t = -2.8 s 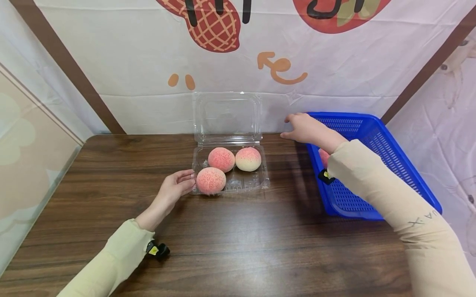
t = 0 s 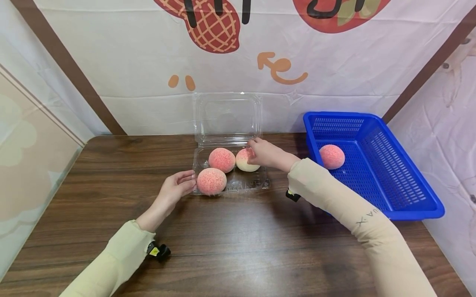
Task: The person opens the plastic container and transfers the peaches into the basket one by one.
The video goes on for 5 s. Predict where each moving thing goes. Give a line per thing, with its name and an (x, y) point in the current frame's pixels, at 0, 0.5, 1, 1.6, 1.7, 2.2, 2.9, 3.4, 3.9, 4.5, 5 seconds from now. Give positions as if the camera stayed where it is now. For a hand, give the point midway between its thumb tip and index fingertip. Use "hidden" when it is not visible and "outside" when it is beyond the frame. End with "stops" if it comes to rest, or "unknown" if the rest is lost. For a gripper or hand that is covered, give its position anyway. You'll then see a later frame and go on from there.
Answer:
right hand: (238, 155) (235, 156) (235, 159) (233, 163) (233, 163) (233, 164) (235, 164) (236, 163) (236, 162) (236, 161) (238, 159)

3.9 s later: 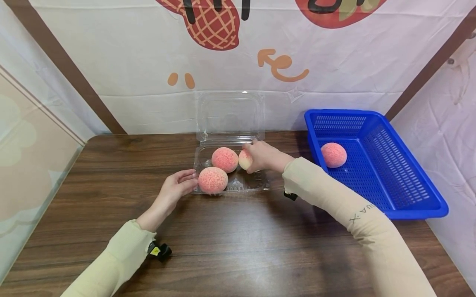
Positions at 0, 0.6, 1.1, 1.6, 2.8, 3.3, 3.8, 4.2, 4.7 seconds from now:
pale yellow and pink peach: (248, 159) (248, 159) (249, 156) (252, 152) (262, 143) (266, 142) (274, 140) (278, 138) (283, 136)
right hand: (236, 161) (236, 160) (238, 157) (240, 153) (249, 145) (254, 143) (261, 140) (266, 138) (271, 137)

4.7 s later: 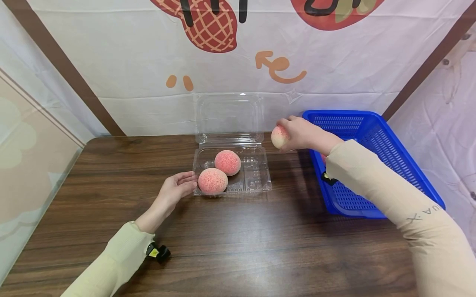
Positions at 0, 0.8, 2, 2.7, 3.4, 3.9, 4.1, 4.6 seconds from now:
pale yellow and pink peach: (281, 137) (290, 134) (307, 132) (315, 132) (324, 133) (331, 137) (333, 139) (336, 144)
right hand: (269, 138) (277, 135) (295, 133) (303, 133) (312, 134) (318, 138) (320, 139) (322, 145)

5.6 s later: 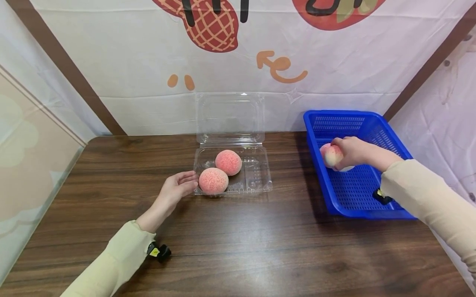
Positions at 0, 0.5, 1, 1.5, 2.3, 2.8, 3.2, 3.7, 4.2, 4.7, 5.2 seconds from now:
pale yellow and pink peach: (337, 158) (339, 167) (340, 172) (341, 178) (344, 182) stops
right hand: (321, 158) (322, 165) (322, 174) (321, 177) (325, 171) (326, 164) (325, 159) (323, 152) (318, 146) (308, 138) (300, 134)

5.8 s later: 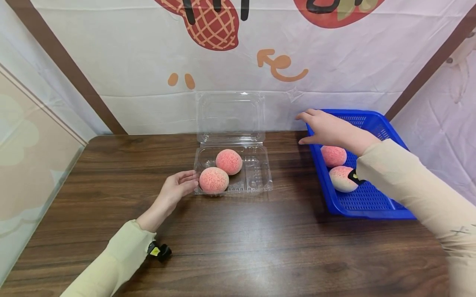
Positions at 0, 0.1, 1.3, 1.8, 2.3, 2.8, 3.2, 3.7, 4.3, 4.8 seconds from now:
right hand: (289, 131) (286, 131) (263, 138) (255, 143) (247, 147) (240, 151) (235, 154) (231, 158) (224, 160) (218, 163)

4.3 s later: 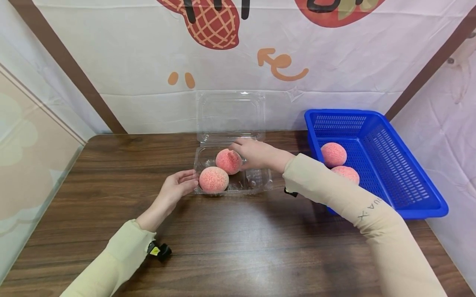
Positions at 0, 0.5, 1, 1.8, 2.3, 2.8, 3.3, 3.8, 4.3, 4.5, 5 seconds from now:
pink peach: (229, 162) (229, 161) (228, 162) (236, 171) (236, 170) (239, 163) (243, 156) (247, 147) (251, 143) (255, 142) (261, 139)
right hand: (224, 160) (218, 163) (217, 165) (220, 175) (222, 174) (225, 166) (230, 160) (233, 150) (237, 145) (240, 144) (247, 142)

